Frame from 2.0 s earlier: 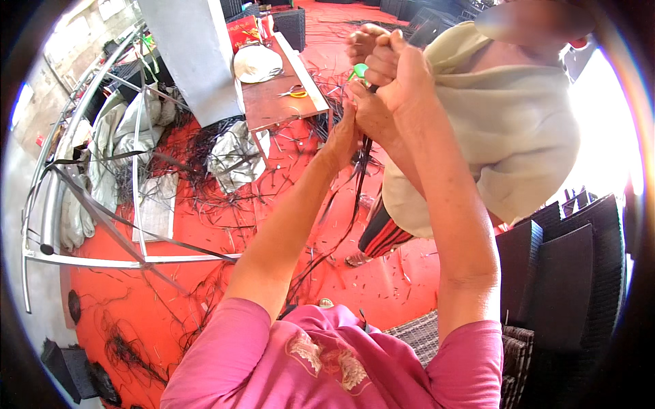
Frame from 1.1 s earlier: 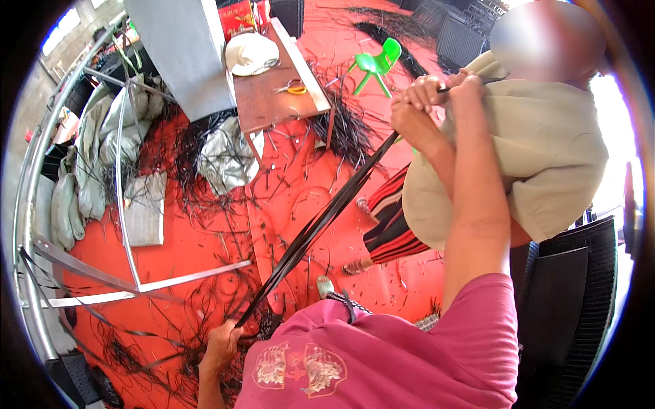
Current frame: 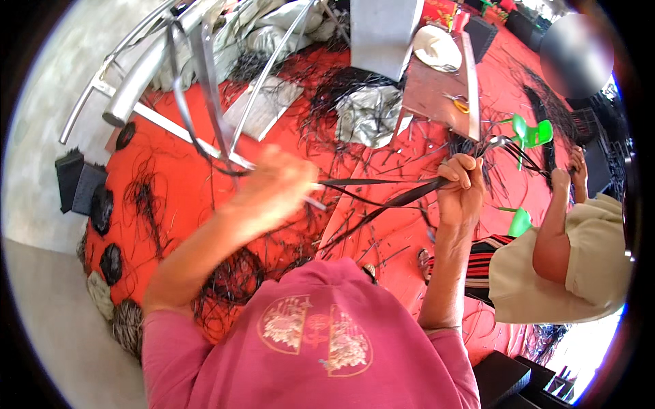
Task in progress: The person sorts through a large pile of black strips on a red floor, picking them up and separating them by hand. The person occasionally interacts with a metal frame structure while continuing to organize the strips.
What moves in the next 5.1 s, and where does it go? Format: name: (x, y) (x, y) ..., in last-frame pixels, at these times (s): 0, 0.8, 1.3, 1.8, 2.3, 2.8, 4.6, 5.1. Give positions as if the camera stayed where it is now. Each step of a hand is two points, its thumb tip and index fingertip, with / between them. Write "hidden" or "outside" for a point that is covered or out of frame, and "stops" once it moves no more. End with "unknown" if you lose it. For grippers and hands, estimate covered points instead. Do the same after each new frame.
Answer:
bundle of long black strips: (414, 193) (498, 219) (520, 197) (495, 163) (505, 111) (492, 112) (489, 9) (497, 178)
left hand: (314, 186)/(303, 184) (337, 175)/(348, 150) (503, 216)/(500, 214) (432, 178)/(431, 181) (488, 104)/(474, 109) (435, 115)/(427, 114) unknown
right hand: (483, 158)/(475, 166) (560, 189)/(558, 194) (560, 170)/(559, 175) (550, 141)/(553, 146) (568, 120)/(567, 119) (552, 106)/(552, 110) (547, 80)/(551, 89) (516, 119)/(519, 120)

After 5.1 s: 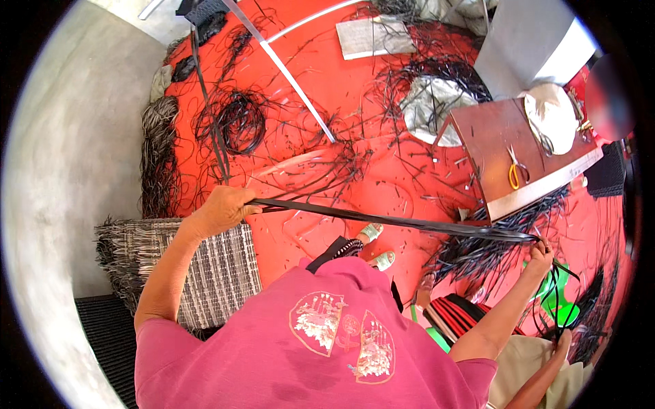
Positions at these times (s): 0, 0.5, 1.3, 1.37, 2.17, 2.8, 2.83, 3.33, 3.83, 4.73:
bundle of long black strips: (394, 221) (393, 247) (308, 203) (302, 207) (194, 210) (218, 221) (304, 205) (243, 223) (186, 319) (309, 304)
left hand: (260, 212)/(246, 204) (218, 181)/(209, 183) (282, 209)/(280, 201) (284, 212)/(281, 205) (106, 153)/(106, 142) (162, 210)/(156, 203) (162, 206)/(156, 199) (191, 200)/(191, 197) (147, 228)/(146, 222) (275, 219)/(279, 218)
right hand: (542, 242)/(543, 247) (454, 259)/(443, 260) (280, 192)/(274, 191) (281, 194)/(271, 196) (394, 259)/(382, 271) (522, 215)/(515, 242) (546, 221)/(537, 250) unknown

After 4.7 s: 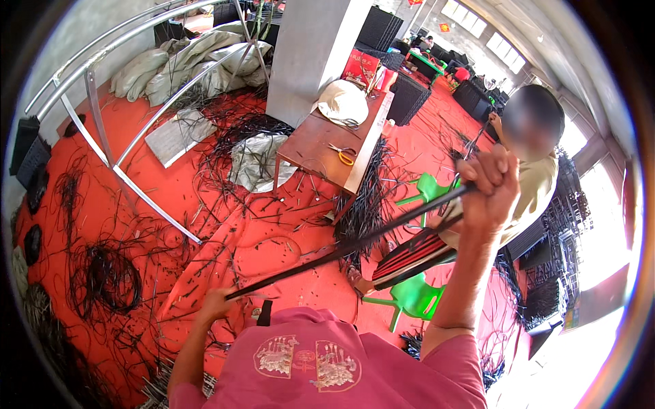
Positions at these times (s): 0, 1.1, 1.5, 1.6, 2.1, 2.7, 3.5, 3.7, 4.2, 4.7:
bundle of long black strips: (353, 246) (197, 258) hidden hidden (83, 62) (58, 62) (66, 61) (78, 58) (45, 107) (126, 27)
right hand: (515, 148)/(500, 171) (73, 229)/(73, 242) outside (250, 3)/(245, 7) (164, 138)/(161, 140) (43, 71)/(53, 60) (78, 31)/(71, 43) (78, 33)/(71, 46) outside/(113, 1) outside

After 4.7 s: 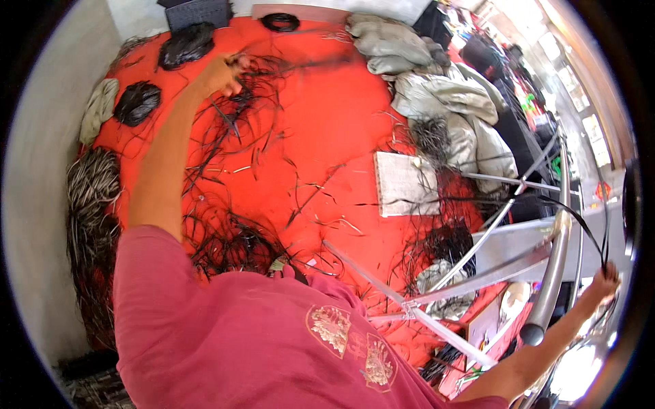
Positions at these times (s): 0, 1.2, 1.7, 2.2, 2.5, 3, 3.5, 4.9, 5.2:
bundle of long black strips: (568, 210) (486, 224) (537, 195) (536, 205) (514, 201) (476, 189) (436, 166) hidden (419, 240)
left hand: (235, 59)/(233, 56) (239, 217)/(243, 205) (432, 212)/(444, 194) (452, 213)/(449, 217) (437, 212)/(435, 218) (385, 202)/(384, 203) (396, 201)/(393, 204) (385, 250)/(383, 241) (372, 270)/(379, 267)
right hand: (619, 268)/(615, 270) (602, 292)/(598, 296) (596, 302)/(593, 303) (577, 293)/(581, 291) (579, 267)/(580, 265) (538, 291)/(535, 281) (412, 284)/(427, 279) (393, 243)/(387, 243) (398, 258)/(392, 254)

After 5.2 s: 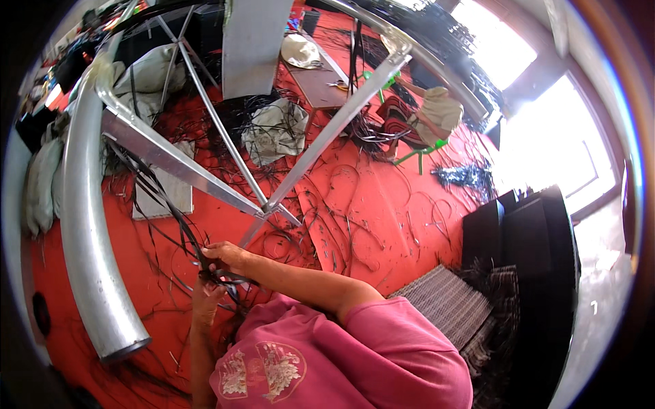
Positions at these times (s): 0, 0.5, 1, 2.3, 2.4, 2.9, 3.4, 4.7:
bundle of long black strips: (182, 225) (172, 253) (210, 243) (219, 270) (219, 279) (201, 288) (199, 284) (239, 268)
left hand: (218, 280)/(215, 271) (189, 263)/(194, 264) (230, 248)/(231, 247) (169, 305)/(166, 288) (160, 316)/(163, 294) (124, 393)/(122, 342) (250, 340)/(255, 299) (98, 308)/(107, 293)
right hand: (202, 249)/(200, 256) (220, 288)/(213, 263) (254, 266)/(245, 261) (281, 240)/(277, 240) (282, 245)/(279, 246) (288, 248)/(288, 247) (189, 280)/(178, 276) (299, 245)/(291, 244)

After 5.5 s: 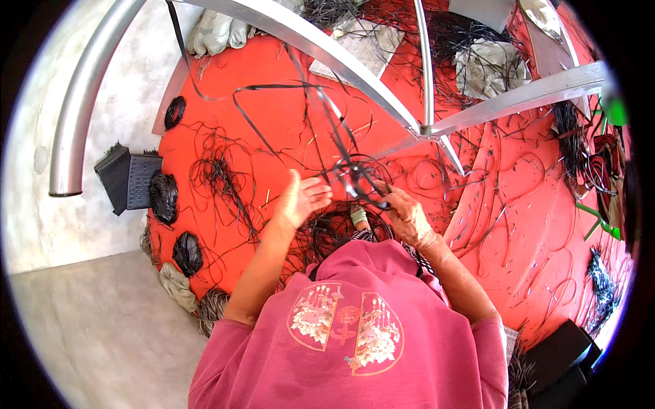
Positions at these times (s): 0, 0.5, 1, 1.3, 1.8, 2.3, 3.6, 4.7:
bundle of long black strips: (350, 169) (346, 167) (348, 171) (346, 164) (364, 159) (333, 164) (268, 155) (236, 183)
left hand: (292, 170)/(320, 183) (330, 179)/(337, 171) (328, 177)/(339, 178) (331, 175)/(343, 178) (277, 172)/(289, 177) (328, 165)/(330, 166) (238, 164)/(251, 158) (222, 179)/(230, 177)
right hand: (388, 209)/(386, 202) (381, 228)/(368, 214) (362, 189)/(349, 191) (357, 172)/(352, 174) (382, 170)/(379, 170) (350, 199)/(346, 191) (357, 162)/(352, 159) (350, 173)/(349, 160)

